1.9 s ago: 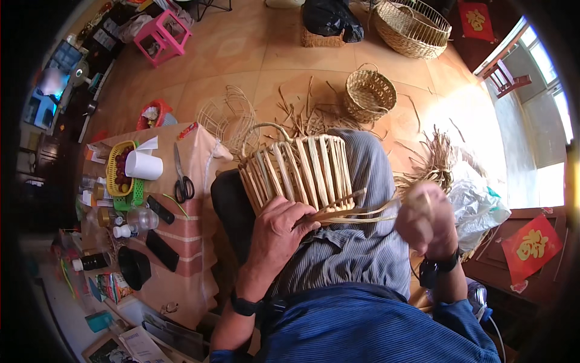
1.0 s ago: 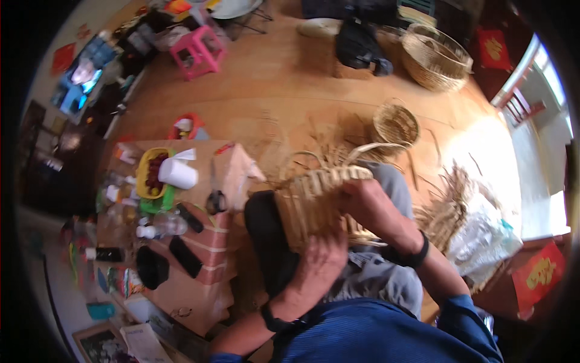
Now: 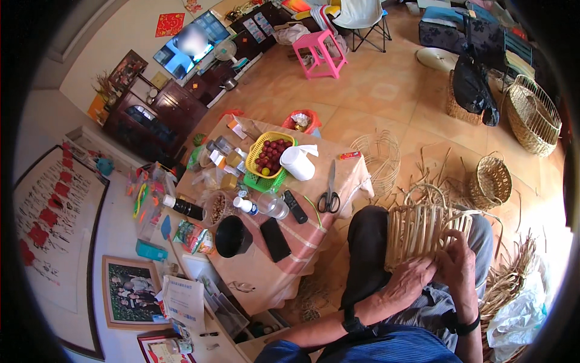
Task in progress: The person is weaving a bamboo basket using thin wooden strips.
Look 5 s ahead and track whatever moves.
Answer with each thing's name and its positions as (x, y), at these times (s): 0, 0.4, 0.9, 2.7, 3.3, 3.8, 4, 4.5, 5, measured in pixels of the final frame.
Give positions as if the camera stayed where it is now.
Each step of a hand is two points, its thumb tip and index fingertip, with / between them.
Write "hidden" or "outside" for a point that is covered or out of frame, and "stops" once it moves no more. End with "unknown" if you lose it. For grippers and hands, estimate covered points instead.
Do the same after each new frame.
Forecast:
long flat straw weaving strands: (458, 218) (468, 222) (432, 250) (435, 294) (464, 263) (466, 218) (455, 210) (444, 221) (433, 257)
left hand: (427, 275)/(433, 268) (429, 274)/(433, 266) (417, 277)/(419, 278) (413, 283)/(428, 263) (420, 277)/(423, 268) (419, 283)/(426, 252) (413, 280)/(425, 254) (417, 279)/(417, 270) (421, 276)/(424, 265)
right hand: (443, 252)/(447, 237) (466, 248)/(467, 248) (437, 277)/(442, 265) (441, 315)/(448, 299) (491, 260)/(473, 272) (458, 218)/(447, 225) (441, 222)/(435, 226) (440, 239)/(443, 237) (437, 253)/(439, 249)

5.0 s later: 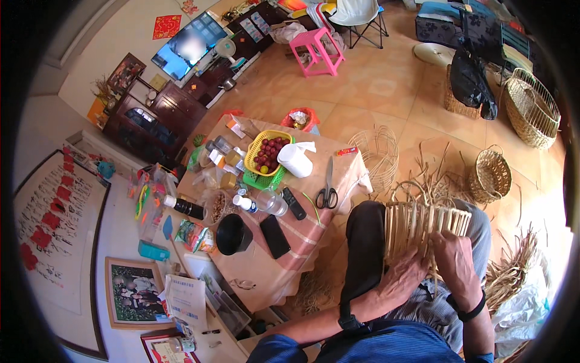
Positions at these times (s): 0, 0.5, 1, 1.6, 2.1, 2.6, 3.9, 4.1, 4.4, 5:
long flat straw weaving strands: (431, 252) (422, 254) (429, 265) (435, 279) (453, 278) (436, 295) (454, 228) (440, 232) (434, 257) (431, 253)
left hand: (419, 271)/(423, 260) (423, 269)/(429, 257) (419, 273)/(425, 258) (409, 278)/(417, 264) (411, 260)/(422, 250) (425, 268)/(429, 262) (419, 268)/(426, 254) (420, 273)/(424, 267) (418, 275)/(424, 267) (415, 278)/(423, 265)
right hand: (436, 248)/(437, 244) (433, 243)/(434, 237) (447, 263)/(451, 251) (452, 284)/(448, 281) (498, 273)/(491, 280) (448, 323)/(451, 316) (440, 224)/(442, 222) (440, 241)/(441, 237) (438, 245)/(438, 237) (434, 243)/(440, 227)

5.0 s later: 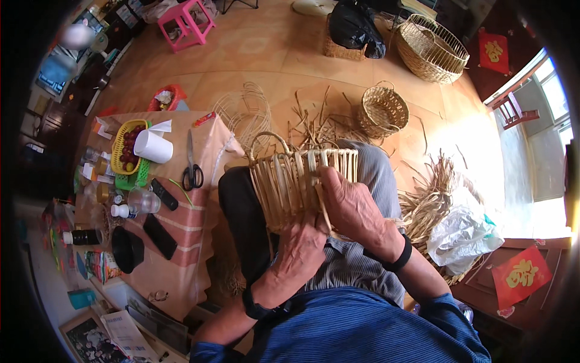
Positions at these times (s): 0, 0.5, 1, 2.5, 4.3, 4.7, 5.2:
long flat straw weaving strands: (323, 207) (322, 225) (340, 205) (361, 211) (350, 172) (327, 178) (307, 192)
left hand: (315, 236)/(320, 221) (315, 239)/(324, 223) (321, 231)/(323, 219) (269, 210)/(281, 202) (319, 236)/(316, 193) (309, 232)/(314, 202) (317, 236)/(320, 209)
right hand: (323, 195)/(325, 176) (326, 211)/(326, 193) (356, 196)/(359, 191) (407, 209)/(403, 217) (319, 168)/(319, 169) (316, 171)/(316, 166) (312, 179)/(318, 178)

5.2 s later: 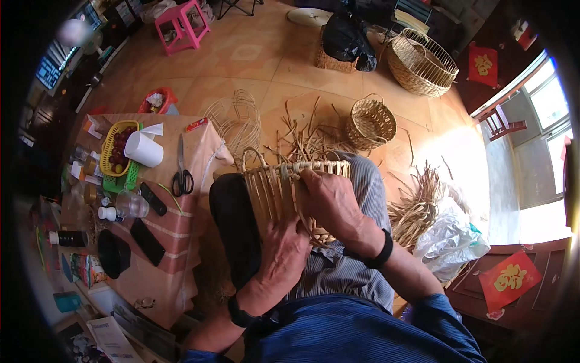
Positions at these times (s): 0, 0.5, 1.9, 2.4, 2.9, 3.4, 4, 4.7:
unfinished ribbed straw basket with loop handles: (295, 200) (296, 198) (300, 197) (303, 202) (311, 201) (322, 198) (321, 195) (309, 194)
long flat straw weaving strands: (297, 201) (294, 212) (314, 213) (338, 241) (334, 248) (359, 244) (339, 240) (330, 238)
left hand: (307, 245)/(311, 219) (307, 245)/(307, 218) (299, 249)/(304, 234) (293, 251)/(297, 241) (295, 252)/(301, 239) (308, 249)/(308, 234) (301, 227)/(306, 213) (298, 219)/(292, 209)
right hand: (303, 189)/(308, 188) (308, 206)/(310, 185) (342, 210)/(338, 204) (375, 237)/(360, 242) (356, 247)/(352, 240) (423, 203)/(430, 198) (352, 250)/(355, 245) (348, 235)/(354, 237)

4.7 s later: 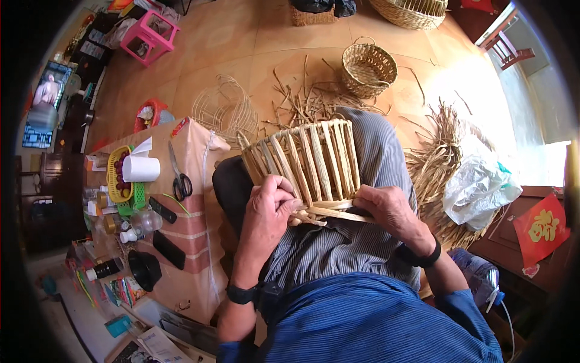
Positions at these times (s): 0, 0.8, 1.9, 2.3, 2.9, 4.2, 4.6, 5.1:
long flat straw weaving strands: (335, 211) (330, 211) (329, 150) (281, 113) (302, 150) (337, 195) (349, 173) (364, 205)
left hand: (295, 197)/(285, 188) (312, 222)/(309, 189) (319, 221)/(308, 182) (323, 218)/(315, 194) (327, 216)/(320, 192) (316, 226)/(312, 205) (301, 208)/(303, 194) (310, 216)/(315, 196)
right hand: (357, 203)/(365, 203) (330, 226)/(337, 218) (334, 139)/(331, 144) (310, 158)/(312, 156) (312, 156)/(307, 137) (366, 206)/(358, 201) (397, 170)/(389, 187) (413, 195)/(406, 192)

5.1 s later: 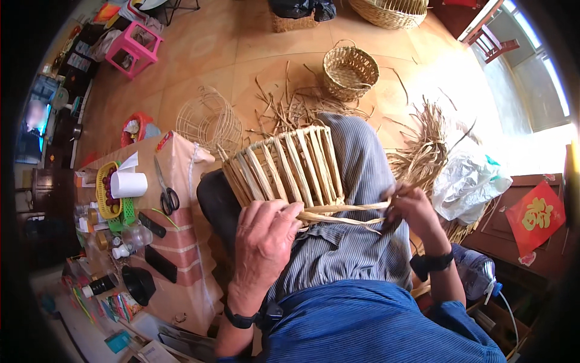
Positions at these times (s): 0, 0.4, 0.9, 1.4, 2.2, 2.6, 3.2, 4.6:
long flat straw weaving strands: (349, 209) (352, 208) (331, 221) (314, 168) (292, 147) (283, 165) (314, 179) (344, 239)
left hand: (295, 223)/(297, 203) (308, 226)/(305, 207) (307, 218)/(301, 208) (313, 219)/(300, 189) (306, 221)/(304, 210) (307, 225)/(302, 213) (305, 227)/(301, 208) (298, 227)/(296, 212)
right hand: (399, 195)/(392, 193) (419, 185)/(424, 192) (359, 221)/(361, 236) (314, 148)/(315, 165) (296, 181)/(299, 175) (301, 187)/(294, 171) (341, 190)/(340, 204) (333, 242)/(333, 225)

